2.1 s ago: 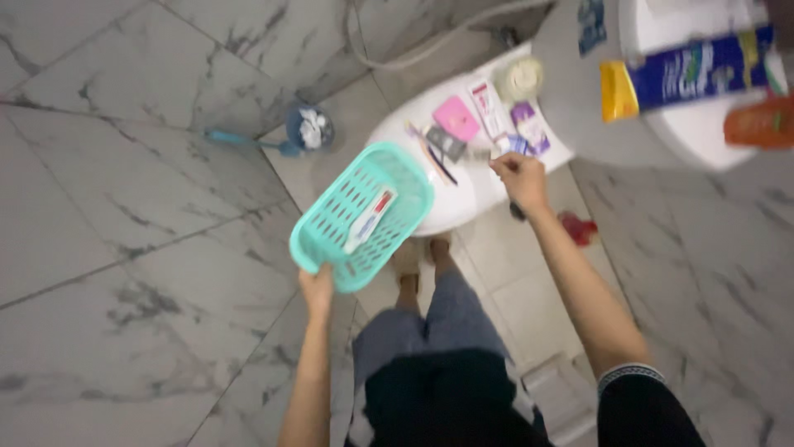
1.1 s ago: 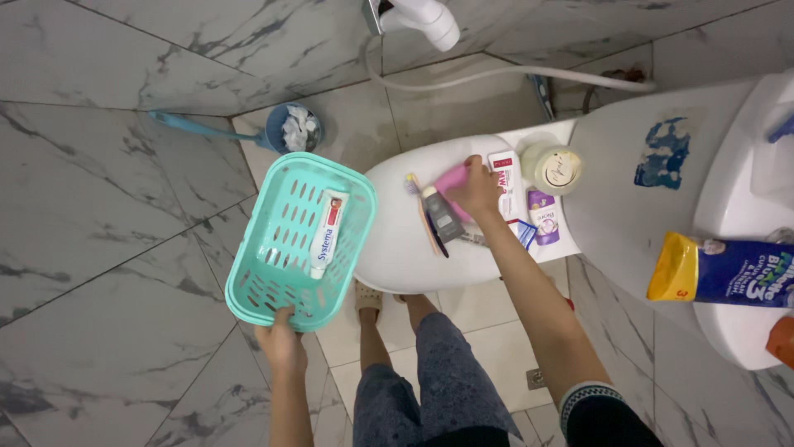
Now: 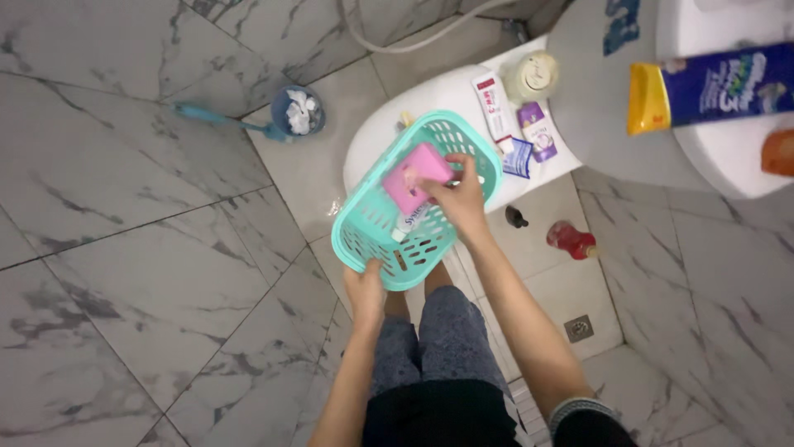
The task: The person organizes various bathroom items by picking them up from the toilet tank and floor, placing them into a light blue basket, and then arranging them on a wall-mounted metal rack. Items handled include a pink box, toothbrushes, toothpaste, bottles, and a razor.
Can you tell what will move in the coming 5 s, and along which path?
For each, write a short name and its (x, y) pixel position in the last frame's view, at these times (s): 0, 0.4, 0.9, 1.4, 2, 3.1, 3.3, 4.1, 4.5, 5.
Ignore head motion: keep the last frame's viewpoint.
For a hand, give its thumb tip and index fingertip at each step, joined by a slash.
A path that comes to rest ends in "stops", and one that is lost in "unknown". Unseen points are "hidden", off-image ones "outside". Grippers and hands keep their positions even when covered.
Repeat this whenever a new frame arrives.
turquoise plastic basket: (416, 201) (399, 199) (378, 207) (331, 217) (323, 205) (385, 183) (399, 190) (319, 201) (317, 209) (328, 220)
white Systema toothpaste tube: (414, 216) (398, 211) (375, 213) (353, 214) (353, 202) (400, 191) hidden hidden hidden hidden
pink soap box: (417, 176) (390, 165) (372, 169) (326, 185) (324, 168) (394, 148) (417, 156) (324, 167) (319, 173) (326, 181)
cream-white tube: (541, 199) (541, 199) (541, 199) (541, 199) (457, 163) (503, 147) (458, 187) (357, 193) (354, 196) (361, 204)
pair of toothbrushes: (406, 122) (406, 122) (406, 122) (406, 122) (406, 122) (406, 122) (406, 122) (406, 122) (406, 122) (445, 162)
gray tube with white cap: (515, 181) (515, 181) (515, 181) (515, 181) (515, 181) (515, 181) (515, 181) (515, 181) (469, 136) (494, 136)
left hand: (377, 261)/(369, 243) (361, 259)/(358, 242) (353, 269)/(343, 252) (330, 282)/(316, 267) (322, 275)/(305, 258) (348, 243)/(335, 221) (357, 240)/(347, 221) (307, 269)/(287, 253) (310, 278)/(291, 261) (323, 290)/(309, 277)
right hand: (422, 182)/(446, 158) (398, 166)/(418, 142) (366, 202)/(366, 162) (464, 153)/(464, 147) (466, 185)/(460, 165) (506, 184)/(504, 148) (465, 207)/(441, 179) (490, 156)/(491, 138) (444, 166)/(449, 161) (434, 171)/(441, 173)

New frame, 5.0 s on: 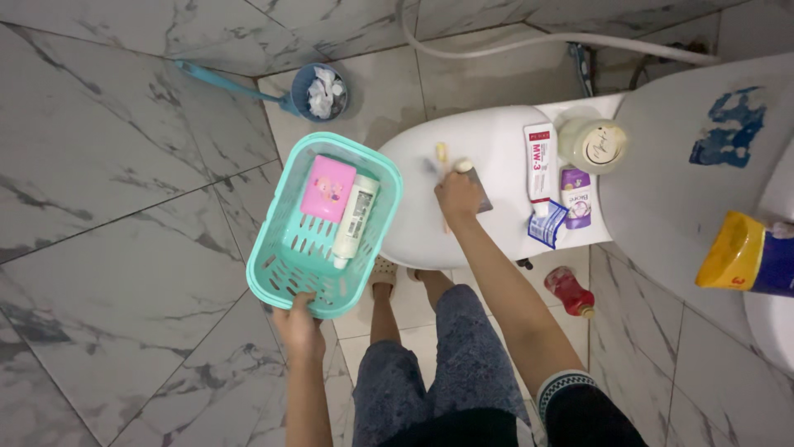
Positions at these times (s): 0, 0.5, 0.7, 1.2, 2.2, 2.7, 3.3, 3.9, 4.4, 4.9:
turquoise plastic basket: (325, 225) (335, 211) (355, 203) (433, 236) (457, 245) (430, 244) (409, 220) (439, 220) (473, 247) (486, 252)
pink soap box: (328, 187) (340, 173) (363, 167) (451, 213) (475, 221) (445, 213) (423, 186) (455, 189) (478, 239) (517, 229)
cream-white tube: (356, 217) (363, 207) (381, 204) (435, 256) (439, 269) (437, 250) (424, 226) (449, 230) (466, 268) (466, 275)
pair of toothbrushes: (444, 186) (441, 191) (466, 228) (515, 443) outside (490, 287) (486, 235) (516, 283) outside hidden
gray tube with white cap: (475, 186) (475, 186) (475, 186) (475, 186) (475, 186) (475, 186) (532, 214) (609, 211) (459, 315) (446, 283)
left hand: (311, 294)/(300, 279) (313, 279)/(302, 260) (323, 268)/(312, 246) (365, 257)/(365, 240) (386, 266)/(386, 248) (375, 273)/(373, 258) (365, 267)/(356, 250) (384, 260)/(382, 240) (401, 263)/(404, 245) (411, 267)/(414, 252)
right hand: (439, 186)/(447, 189) (450, 179)/(455, 181) (471, 181)/(474, 183) (501, 268)/(500, 252) (455, 265)/(450, 262) (524, 217)/(518, 203) (511, 231)/(533, 213) (581, 218)/(601, 207) (477, 253)/(471, 232) (459, 234)/(448, 220)

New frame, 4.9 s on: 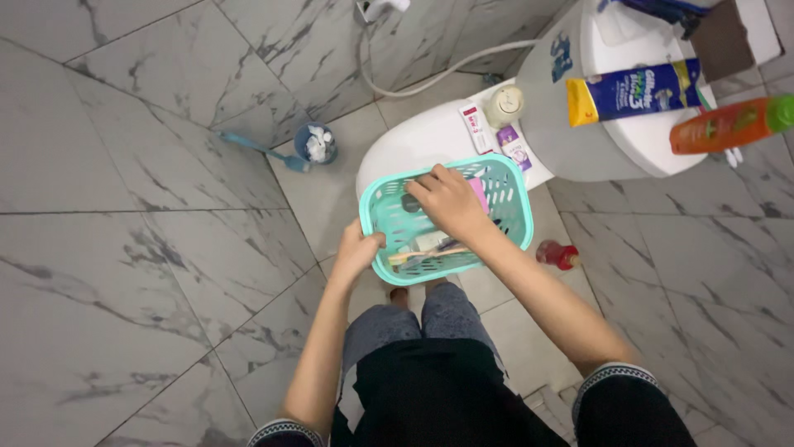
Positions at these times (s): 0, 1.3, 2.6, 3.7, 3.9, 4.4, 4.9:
turquoise plastic basket: (447, 220) (411, 200) (449, 188) (462, 242) (469, 239) (460, 238) (471, 263)
pink soap box: (471, 196) (435, 163) (469, 174) (478, 250) (486, 252) (465, 233) (486, 245)
cream-white tube: (431, 240) (433, 205) (456, 209) (453, 271) (450, 271) (441, 272) (457, 292)
pair of toothbrushes: (440, 251) (441, 215) (455, 219) (458, 282) (464, 280) (451, 282) (460, 302)
gray tube with white cap: (413, 200) (424, 178) (460, 181) (468, 288) (482, 301) (493, 353) (482, 354)
purple and white Biore bottle: (514, 148) (545, 174) (705, 255) (492, 291) (486, 289) (429, 252) (444, 267)
left hand: (379, 239)/(381, 226) (367, 247)/(358, 228) (381, 206)/(380, 187) (388, 248)/(390, 223) (392, 246)/(395, 224) (384, 249)/(387, 233) (397, 270)/(400, 253)
right hand: (421, 199)/(410, 186) (527, 187)/(541, 195) (660, 267)/(704, 273) (457, 231)/(440, 210) (454, 238)/(437, 214) (473, 282)/(452, 262) (453, 270)/(453, 260)

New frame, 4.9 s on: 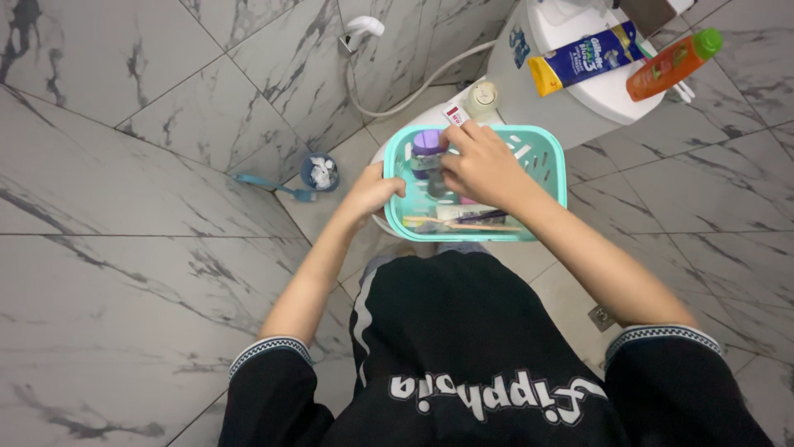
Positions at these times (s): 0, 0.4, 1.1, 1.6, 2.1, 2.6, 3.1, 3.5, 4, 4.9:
turquoise plastic basket: (475, 184) (476, 189) (436, 186) (415, 152) (400, 162) (417, 153) (418, 167) (414, 166) (424, 171) (449, 138)
pink soap box: (490, 166) (506, 177) (455, 162) (433, 121) (414, 129) (425, 123) (420, 135) (416, 132) (435, 138) (464, 113)
cream-white tube: (462, 212) (465, 217) (451, 191) (437, 154) (421, 161) (433, 153) (430, 162) (428, 159) (445, 169) (466, 150)
pair of toothbrushes: (464, 222) (464, 225) (455, 201) (442, 162) (430, 167) (442, 157) (439, 166) (438, 163) (454, 173) (470, 157)
gray tube with white cap: (434, 176) (430, 185) (413, 191) (401, 162) (389, 174) (401, 169) (400, 181) (397, 181) (411, 185) (424, 153)
purple and white Biore bottle: (428, 149) (430, 155) (398, 177) (378, 155) (364, 169) (381, 167) (383, 184) (377, 185) (389, 179) (405, 135)
blue and white sachet: (593, 47) (593, 47) (593, 47) (587, 71) (593, 47) outside (407, 31) stops
left hand: (403, 189)/(407, 176) (404, 196)/(409, 188) (391, 216)/(389, 207) (385, 192)/(379, 183) (376, 201)/(369, 192) (393, 198)/(388, 190) (393, 210)/(386, 202) (391, 212)/(383, 205) (405, 216)/(395, 207) (406, 177)/(402, 170)
right hand: (451, 179)/(450, 168) (446, 190)/(436, 171) (572, 133)/(576, 120) (555, 132)/(550, 140) (583, 140)/(586, 139) (505, 79)/(510, 84) (479, 81)/(482, 83) (478, 77)/(480, 69) (565, 45)/(566, 47) outside

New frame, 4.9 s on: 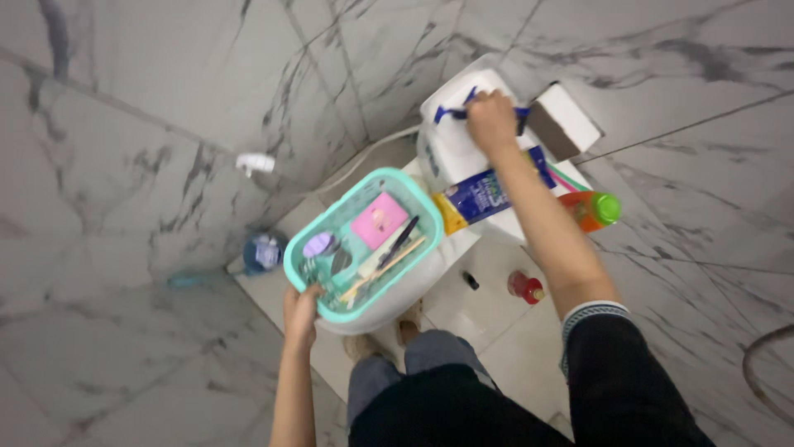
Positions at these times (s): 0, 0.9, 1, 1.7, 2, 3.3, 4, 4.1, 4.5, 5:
turquoise plastic basket: (365, 245) (404, 210) (410, 210) (363, 197) (344, 198) (395, 148) (334, 162) (333, 161) (361, 146) (368, 165)
pink soap box: (378, 220) (419, 193) (423, 188) (384, 174) (364, 170) (413, 130) (354, 137) (354, 135) (382, 123) (386, 142)
cream-white tube: (382, 255) (389, 240) (397, 237) (380, 217) (367, 210) hidden (353, 180) (352, 178) (367, 171) (363, 196)
pair of toothbrushes: (387, 262) (393, 250) (397, 248) (388, 220) (371, 218) (396, 186) (360, 185) (359, 184) (379, 177) (367, 208)
gray tube with white cap: (340, 261) (362, 215) (363, 210) (328, 216) (311, 217) (352, 163) (294, 176) (294, 175) (322, 156) (324, 173)
purple and white Biore bottle: (320, 245) (354, 189) (359, 188) (312, 194) (294, 196) (341, 136) (282, 159) (281, 158) (312, 135) (315, 155)
dark razor with blue head: (464, 114) (364, 241) (365, 239) (351, 223) (334, 221) (355, 187) (323, 187) (322, 186) (343, 172) hidden
black razor: hidden (534, 100) (534, 100) (534, 100) (502, 99) (356, 208) (316, 169) (314, 167) (323, 158) (318, 196)
bright blue razor: (502, 106) (502, 106) (502, 106) (502, 106) (502, 106) (502, 106) (467, 63) (465, 64) (349, 141) (289, 221)
left hand: (320, 288)/(318, 279) (331, 236)/(336, 217) (338, 237)/(342, 219) (310, 245)/(309, 230) (292, 246)/(289, 230) (326, 188)/(328, 169) (283, 210)/(280, 195) (281, 208)/(278, 194) (303, 186)/(304, 169) (303, 205)/(305, 187)
right hand: (475, 112)/(472, 110) (394, 238)/(378, 226) (408, 230)/(387, 216) (516, 107)/(520, 93) (493, 95)/(489, 87) (379, 184)/(368, 174) (483, 63)/(482, 62) (484, 66)/(484, 62) (417, 142)/(406, 124) (362, 181)/(348, 175)

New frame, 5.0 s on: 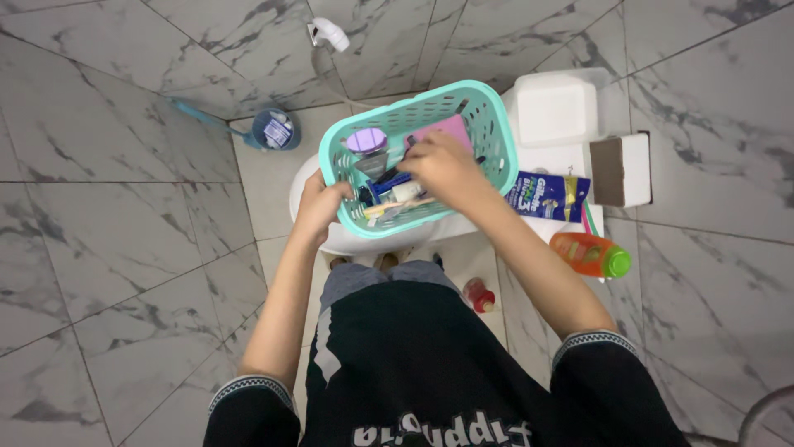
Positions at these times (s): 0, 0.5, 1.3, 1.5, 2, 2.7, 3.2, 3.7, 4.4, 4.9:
turquoise plastic basket: (419, 159) (358, 209) (366, 214) (389, 225) (456, 274) (632, 381) outside outside outside outside
pink soap box: (442, 137) (384, 188) (390, 195) (416, 210) (486, 270) (654, 408) outside outside outside outside
cream-white tube: (409, 191) (370, 230) (376, 235) (397, 244) (453, 292) (599, 398) outside outside outside outside
pair of toothbrushes: (412, 204) (379, 236) (385, 240) (403, 253) (446, 303) (589, 397) outside outside outside outside
gray tube with white cap: (372, 163) (323, 218) (333, 221) (353, 222) (421, 246) (623, 330) outside outside outside outside
purple and white Biore bottle: (366, 143) (312, 201) (323, 204) (348, 206) (428, 229) (655, 320) outside outside outside outside
black razor: (390, 175) (356, 215) (369, 224) (387, 233) (476, 298) outside outside outside hidden hidden
bright blue razor: (395, 184) (369, 226) (385, 239) (400, 249) (474, 311) outside outside outside outside outside
left hand: (347, 193)/(350, 175) (304, 249)/(304, 237) (314, 250)/(314, 237) (329, 248)/(330, 236) (383, 253)/(395, 237) (596, 302)/(590, 292) outside unknown
right hand: (415, 174)/(401, 165) (586, 225)/(599, 210) (563, 280)/(573, 279) (534, 289)/(549, 278) (519, 310)/(526, 299) outside outside outside outside outside

